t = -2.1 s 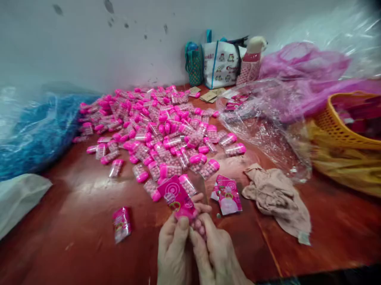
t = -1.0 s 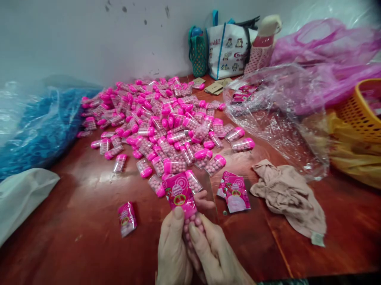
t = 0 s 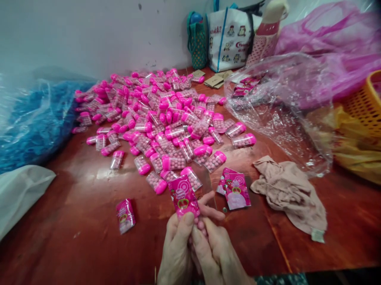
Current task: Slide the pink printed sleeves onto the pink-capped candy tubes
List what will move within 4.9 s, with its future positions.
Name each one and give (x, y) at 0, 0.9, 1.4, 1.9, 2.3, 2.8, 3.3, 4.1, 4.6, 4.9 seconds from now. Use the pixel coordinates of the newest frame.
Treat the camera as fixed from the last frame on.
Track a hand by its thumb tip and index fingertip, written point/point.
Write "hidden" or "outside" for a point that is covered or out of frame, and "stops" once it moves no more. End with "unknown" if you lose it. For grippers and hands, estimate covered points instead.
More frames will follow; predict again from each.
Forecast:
pink printed sleeve: (184, 196) (181, 191) (183, 193) (174, 199) (173, 199) (174, 197) (172, 198) (177, 195) (171, 203) (172, 207)
pink-capped candy tube: (195, 223) (191, 214) (197, 212) (190, 217) (188, 216) (189, 213) (190, 218) (191, 215) (184, 214) (187, 216)
left hand: (193, 210)/(207, 210) (183, 208)/(191, 196) (174, 197)/(168, 182) (168, 190)/(166, 195) (165, 191)/(166, 200) (168, 188)/(166, 189) (177, 195)/(167, 197) (176, 189)/(171, 185) (171, 189)/(169, 197) (168, 193)/(168, 202)
right hand: (193, 231)/(191, 217) (192, 212)/(188, 231) (188, 215)/(190, 227) (188, 224)/(185, 228) (186, 222)/(179, 216) (188, 221)/(183, 193) (182, 225)/(188, 231) (185, 222)/(181, 218) (182, 218)/(172, 208) (181, 222)/(176, 224)

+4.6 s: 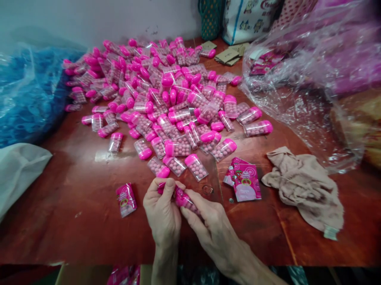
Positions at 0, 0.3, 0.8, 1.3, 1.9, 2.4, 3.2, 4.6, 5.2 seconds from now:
pink printed sleeve: (175, 192) (176, 196) (161, 188) (178, 204) (160, 195) (180, 206) (171, 227) (159, 220) (178, 204)
pink-capped candy tube: (189, 204) (192, 207) (187, 221) (192, 218) (197, 216) (202, 212) hidden (202, 209) hidden
left hand: (175, 178)/(172, 186) (172, 182)/(172, 190) (159, 173)/(159, 180) (179, 185)/(175, 194) (161, 178)/(160, 182) (181, 190)/(179, 193) (155, 224)/(158, 215) (148, 219)/(145, 209) (150, 210)/(150, 204)
right hand: (187, 208)/(176, 197) (186, 212)/(180, 214) (184, 227)/(184, 231) unknown

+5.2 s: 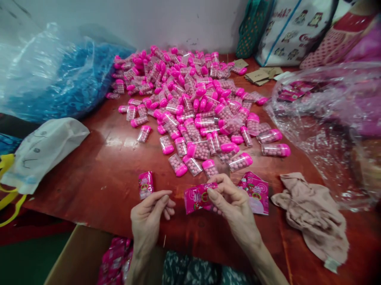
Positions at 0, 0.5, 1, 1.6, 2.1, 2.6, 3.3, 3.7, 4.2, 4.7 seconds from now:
pink printed sleeve: (199, 198) (195, 196) (194, 200) (193, 199) (190, 200) (194, 201) (196, 198) (195, 200) (186, 202) (188, 209)
pink-capped candy tube: hidden hidden hidden hidden hidden hidden hidden hidden (205, 199) (213, 206)
left hand: (171, 198)/(172, 193) (185, 199)/(191, 202) (186, 202)/(188, 206) (186, 198)/(188, 204) (186, 203)/(184, 199) (184, 199)/(192, 191) (189, 201)/(192, 189) (193, 203)/(194, 188) (187, 200)/(185, 192) (190, 206)/(191, 201)
right hand: (208, 191)/(210, 204) (202, 191)/(199, 204) (202, 193)/(201, 207) (200, 195)/(197, 208) (197, 198)/(195, 212) (202, 193)/(193, 209) (197, 200)/(195, 207) (196, 197)/(194, 210) (193, 209)/(189, 210) (199, 200)/(192, 194)

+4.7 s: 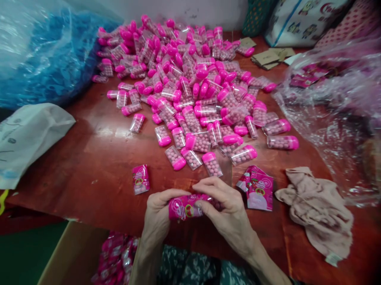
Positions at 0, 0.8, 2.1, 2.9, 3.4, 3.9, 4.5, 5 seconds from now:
pink printed sleeve: (186, 207) (170, 210) (168, 218) (183, 219) (184, 220) (185, 217) (185, 217) (180, 215)
pink-capped candy tube: (214, 204) (203, 212) (201, 212) (212, 219) (214, 216) (216, 215) (213, 215) (207, 214)
left hand: (188, 203)/(189, 197) (173, 206)/(172, 200) (172, 212)/(168, 203) (183, 212)/(184, 203) (185, 211)/(184, 204) (185, 208)/(185, 201) (188, 212)/(189, 205) (186, 209)/(187, 208)
right hand: (199, 198)/(191, 192) (178, 221)/(180, 213) (199, 210)/(201, 209) (206, 210)/(205, 211) (210, 203)/(207, 213) (212, 197)/(215, 210) (209, 198)/(210, 211) (200, 206)/(199, 209)

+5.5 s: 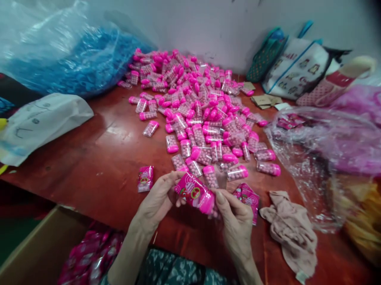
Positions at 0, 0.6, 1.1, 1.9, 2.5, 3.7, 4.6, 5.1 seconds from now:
pink printed sleeve: (194, 192) (199, 166) (199, 165) (226, 167) (235, 181) (223, 169) (218, 164) (211, 161)
pink-capped candy tube: (211, 208) (212, 185) (206, 181) (204, 186) (210, 193) (202, 181) (202, 180) (206, 177)
left hand: (182, 175)/(191, 178) (207, 177)/(207, 169) (203, 177)/(203, 171) (212, 187)/(213, 187) (212, 197)/(214, 190) (207, 182)/(207, 169) (204, 178)/(203, 173) (197, 168)/(202, 163)
right hand: (216, 196)/(211, 191) (220, 182)/(216, 174) (209, 186)/(209, 176) (217, 173)/(215, 176) (215, 182)/(214, 182) (213, 179)/(213, 177) (212, 176)/(206, 180) (206, 179)/(209, 164)

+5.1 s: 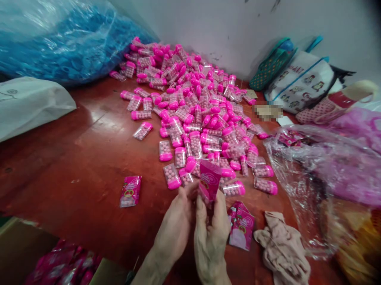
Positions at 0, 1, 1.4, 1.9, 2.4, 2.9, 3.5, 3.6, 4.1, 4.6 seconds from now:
pink printed sleeve: (209, 181) (190, 177) (191, 181) (189, 179) (192, 180) (192, 179) (192, 177) (193, 178) (199, 181) (194, 184)
pink-capped candy tube: (202, 200) (184, 204) (191, 208) (187, 209) (186, 211) (187, 208) (187, 203) (188, 204) (195, 205) (190, 203)
left hand: (193, 191)/(199, 181) (186, 184)/(185, 193) (188, 192)/(195, 189) (184, 187)/(191, 206) (186, 191)/(188, 209) (193, 199)/(193, 207) (192, 198)/(193, 207) (193, 199)/(195, 208) (199, 200)/(203, 201) (194, 200)/(196, 195)
right hand: (201, 202)/(206, 184) (187, 211)/(184, 202) (198, 207)/(188, 214) (202, 203)/(194, 193) (203, 205)/(191, 199) (205, 203)/(192, 192) (202, 199)/(194, 197) (204, 196)/(196, 196) (210, 191)/(202, 188) (198, 195)/(191, 196)

